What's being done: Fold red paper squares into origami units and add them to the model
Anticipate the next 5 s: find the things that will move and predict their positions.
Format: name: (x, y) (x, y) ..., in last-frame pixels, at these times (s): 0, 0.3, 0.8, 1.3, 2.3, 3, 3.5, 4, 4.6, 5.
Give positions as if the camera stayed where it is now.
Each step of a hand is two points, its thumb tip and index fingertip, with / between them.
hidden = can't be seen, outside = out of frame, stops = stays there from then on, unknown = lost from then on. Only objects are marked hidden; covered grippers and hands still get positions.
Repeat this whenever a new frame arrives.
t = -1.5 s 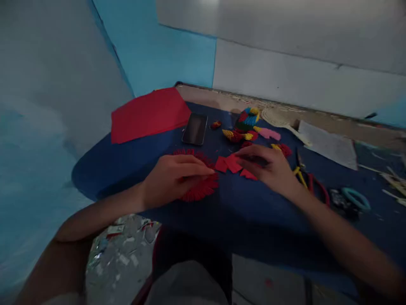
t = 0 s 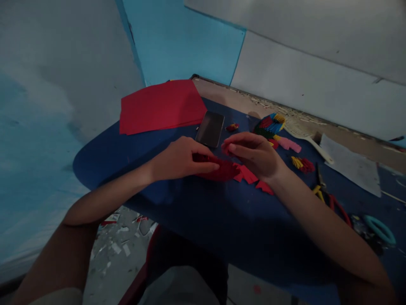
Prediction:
red modular origami model: (214, 167) (216, 166) (214, 163) (215, 165) (214, 165) (214, 167) (214, 168) (214, 167) (207, 176) (206, 176)
folded red origami unit: (226, 148) (224, 153) (231, 143) (225, 150) (223, 151) (217, 157) (213, 162) hidden hidden hidden
left hand: (221, 166)/(217, 167) (219, 165)/(216, 164) (223, 166)/(221, 158) (220, 165)/(212, 164) (223, 164)/(213, 165) (219, 173)/(208, 165) (217, 173)/(212, 167) unknown
right hand: (227, 147)/(227, 141) (223, 151)/(224, 148) (232, 140)/(233, 139) (224, 147)/(225, 145) (223, 148)/(229, 146) (218, 154)/(219, 156) (216, 161)/(216, 161) (224, 160)/(220, 149) (265, 193)/(258, 182) (269, 188)/(266, 183)

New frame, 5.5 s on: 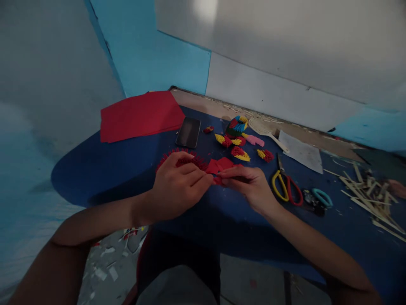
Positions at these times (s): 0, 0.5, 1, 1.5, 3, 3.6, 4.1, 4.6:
red modular origami model: (183, 166) (183, 166) (183, 166) (183, 166) (194, 156) stops
folded red origami unit: (218, 179) (234, 191) (255, 177) (232, 173) (196, 144) (195, 142) (193, 142) (192, 143)
left hand: (210, 179)/(211, 179) (225, 195)/(227, 194) (229, 186)/(223, 188) (231, 177)/(226, 169) (196, 156)/(193, 155) (194, 153)/(193, 153) (195, 153)/(190, 155) (194, 152)/(189, 156)
right hand: (222, 183)/(221, 175) (237, 193)/(236, 184) (261, 178)/(260, 172) (236, 179)/(239, 173) (199, 142)/(196, 137) (197, 141)/(196, 135) (195, 142)/(196, 136) (195, 143)/(193, 140)

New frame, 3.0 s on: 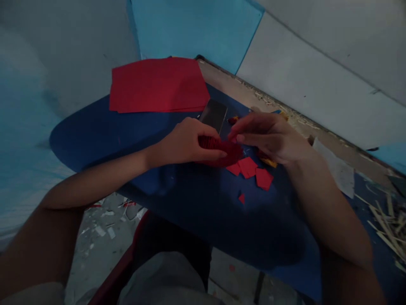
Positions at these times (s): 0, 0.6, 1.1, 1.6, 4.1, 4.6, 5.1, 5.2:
folded red origami unit: (233, 138) (230, 136) (228, 135) (226, 136) (216, 144) (218, 143) stops
left hand: (227, 154)/(220, 150) (226, 149)/(220, 148) (226, 150)/(216, 149) (225, 148)/(215, 151) (221, 159)/(209, 156) unknown
right hand: (237, 137)/(235, 130) (233, 135)/(235, 126) (231, 136)/(234, 128) (230, 136)/(229, 132) (221, 146)/(219, 145) (219, 142)/(219, 147) (219, 142)/(222, 147) (218, 142)/(223, 149)

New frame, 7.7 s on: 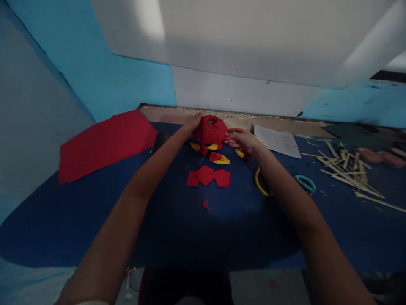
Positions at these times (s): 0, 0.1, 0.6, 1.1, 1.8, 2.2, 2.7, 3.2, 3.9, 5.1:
red paper square: (193, 179) (193, 179) (193, 179) (193, 179) (193, 179) (193, 179) (197, 181) (199, 181) (201, 181) (208, 174)
left hand: (205, 109)/(206, 116) (205, 107)/(207, 113) (212, 134)/(212, 111) (212, 133)/(211, 113) (195, 105)/(200, 98) (198, 167)/(196, 166) (200, 184)/(198, 176) (201, 181)/(198, 179) (201, 178)/(201, 181) (210, 174)/(202, 172)
right hand: (225, 135)/(227, 131) (227, 133)/(230, 127) (217, 139)/(219, 116) (217, 139)/(219, 117) (232, 124)/(236, 109) (214, 178)/(210, 174) (232, 174)/(227, 173) (219, 184)/(218, 175) (221, 163)/(212, 162) (216, 176)/(215, 175)

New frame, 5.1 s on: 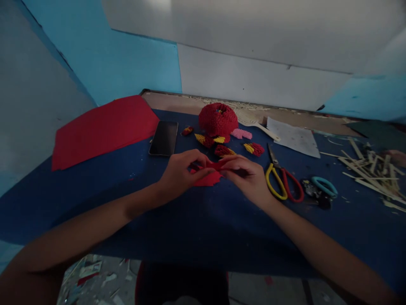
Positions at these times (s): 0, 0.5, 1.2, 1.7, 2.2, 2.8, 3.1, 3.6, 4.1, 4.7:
red paper square: (213, 169) (214, 171) (214, 170) (212, 179) (211, 183) (217, 185) (218, 179) stops
left hand: (215, 170)/(206, 167) (217, 174)/(217, 169) (216, 172)/(215, 171) (213, 186)/(218, 185) (217, 176)/(217, 177) (219, 183)/(220, 184) (215, 181)/(218, 180) (214, 177)/(216, 178) (218, 185)/(220, 181) (216, 180)/(217, 181)
right hand: (222, 173)/(221, 171) (220, 171)/(225, 170) (220, 169)/(233, 162) (220, 185)/(217, 175) (222, 179)/(218, 178) (220, 190)/(217, 187) (220, 182)/(219, 180) (219, 189)/(216, 185) (221, 180)/(223, 179) (223, 179)/(223, 180)

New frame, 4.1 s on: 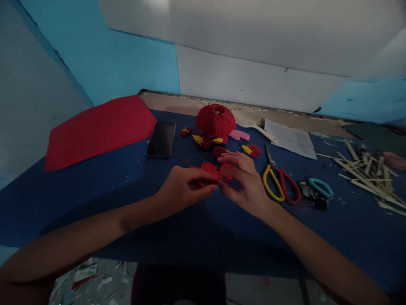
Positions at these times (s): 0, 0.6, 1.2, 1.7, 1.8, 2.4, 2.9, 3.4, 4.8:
red paper square: (217, 180) (216, 178) (214, 174) (217, 173) (217, 175) (212, 180) stops
left hand: (216, 187)/(218, 183) (214, 182)/(215, 183) (212, 177)/(210, 179) (214, 177)/(208, 180) (213, 178)/(212, 177) (207, 182)/(208, 188) (209, 175)/(212, 182) (210, 180)/(211, 187) (208, 180)/(210, 182)
right hand: (218, 181)/(221, 181) (221, 181)/(220, 182) (218, 182)/(214, 172) (222, 177)/(219, 170) (224, 176)/(219, 171) (219, 181)/(213, 179) (223, 181)/(212, 181) (218, 180)/(215, 171) (216, 178)/(218, 177)

